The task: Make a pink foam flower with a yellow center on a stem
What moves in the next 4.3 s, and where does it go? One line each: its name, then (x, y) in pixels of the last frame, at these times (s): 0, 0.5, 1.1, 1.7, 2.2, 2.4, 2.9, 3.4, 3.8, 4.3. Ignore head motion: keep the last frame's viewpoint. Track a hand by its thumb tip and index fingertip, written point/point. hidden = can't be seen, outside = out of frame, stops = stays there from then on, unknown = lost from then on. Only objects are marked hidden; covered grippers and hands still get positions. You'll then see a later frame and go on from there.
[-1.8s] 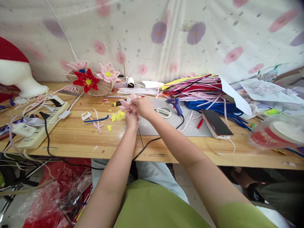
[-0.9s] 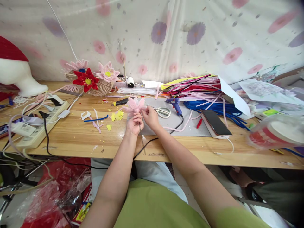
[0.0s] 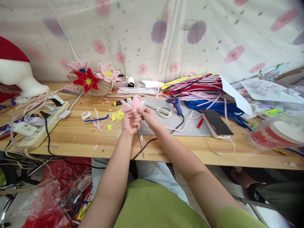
pink flower on a wire stem: (133, 106) (133, 106) (133, 106) (134, 107) (137, 106) (137, 105) (135, 103) (133, 99) (134, 104) (134, 107)
left hand: (134, 111)/(132, 116) (134, 107)/(135, 111) (137, 112)/(136, 113) (137, 113)/(136, 113) (140, 114)/(139, 108) (138, 115)/(135, 108) (136, 112)/(137, 112) (137, 101)/(137, 105) (134, 109)/(136, 110) (135, 112)/(135, 113)
right hand: (138, 109)/(142, 112) (138, 106)/(143, 108) (141, 104)/(143, 107) (138, 105)/(141, 107) (143, 108)/(146, 112) (138, 109)/(140, 113) (137, 108)/(141, 109) (138, 103)/(141, 105) (139, 106)/(140, 107) (138, 110)/(138, 111)

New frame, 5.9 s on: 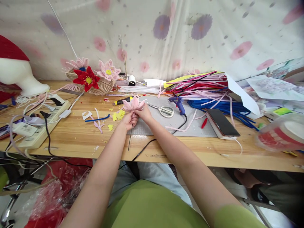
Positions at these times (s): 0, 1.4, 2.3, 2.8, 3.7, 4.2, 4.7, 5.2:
blue hot glue gun: (178, 103) (178, 103) (178, 103) (178, 101) (152, 109) stops
right hand: (133, 111)/(139, 104) (136, 111)/(143, 109) (163, 114)/(165, 112) (175, 105)/(179, 105) (149, 114)/(149, 113) stops

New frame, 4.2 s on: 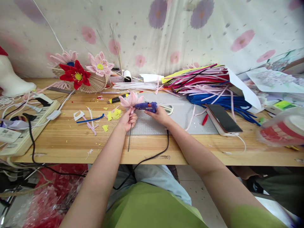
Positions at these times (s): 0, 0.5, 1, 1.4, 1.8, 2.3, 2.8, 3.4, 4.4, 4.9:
blue hot glue gun: (148, 107) (149, 107) (150, 107) (179, 95) (175, 98) stops
right hand: (145, 112)/(147, 112) (145, 112)/(148, 112) (147, 113)/(148, 111) (171, 99)/(171, 103) (170, 103)/(175, 102) (145, 104)/(152, 99) (132, 107)/(143, 97) (133, 106)/(143, 100) (141, 102)/(145, 100) (146, 107)/(148, 113)

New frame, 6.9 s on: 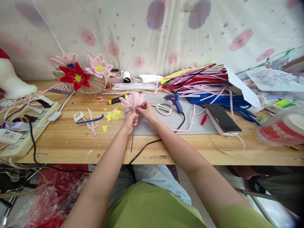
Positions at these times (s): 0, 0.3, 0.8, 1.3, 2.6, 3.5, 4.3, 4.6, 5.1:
left hand: (139, 116)/(137, 111) (139, 115)/(137, 111) (133, 107)/(136, 111) (130, 107)/(136, 109) (131, 106)/(139, 107) (137, 108)/(138, 111) stops
right hand: (136, 107)/(143, 106) (136, 107)/(143, 106) (135, 107)/(143, 106) (148, 103)/(149, 106) unknown

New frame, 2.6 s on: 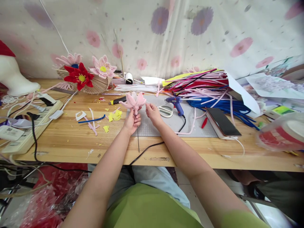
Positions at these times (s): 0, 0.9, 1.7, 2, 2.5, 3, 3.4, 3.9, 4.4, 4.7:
left hand: (133, 107)/(141, 108) (139, 109)/(140, 112) (139, 111)/(140, 111) (140, 111)/(140, 112) (139, 111)/(140, 111) (138, 111)/(140, 111) (139, 111)/(140, 111) (139, 111)/(140, 112) (139, 110)/(141, 111) (135, 109)/(140, 111)

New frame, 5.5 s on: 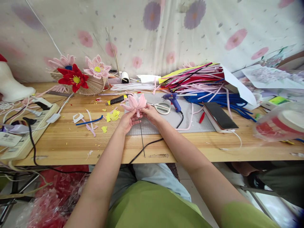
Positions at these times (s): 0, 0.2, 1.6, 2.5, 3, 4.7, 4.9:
pink flower on a wire stem: (136, 104) (134, 105) (118, 101) (124, 100) (129, 102) stops
left hand: (136, 109)/(139, 110) (138, 109)/(139, 110) (121, 102)/(124, 104) (130, 104)/(129, 106) (133, 110)/(130, 109) unknown
right hand: (137, 109)/(142, 108) (136, 110)/(142, 108) (144, 105)/(145, 109) (144, 109)/(145, 111) (142, 108)/(146, 114) (142, 110)/(143, 113) (141, 108)/(141, 114)

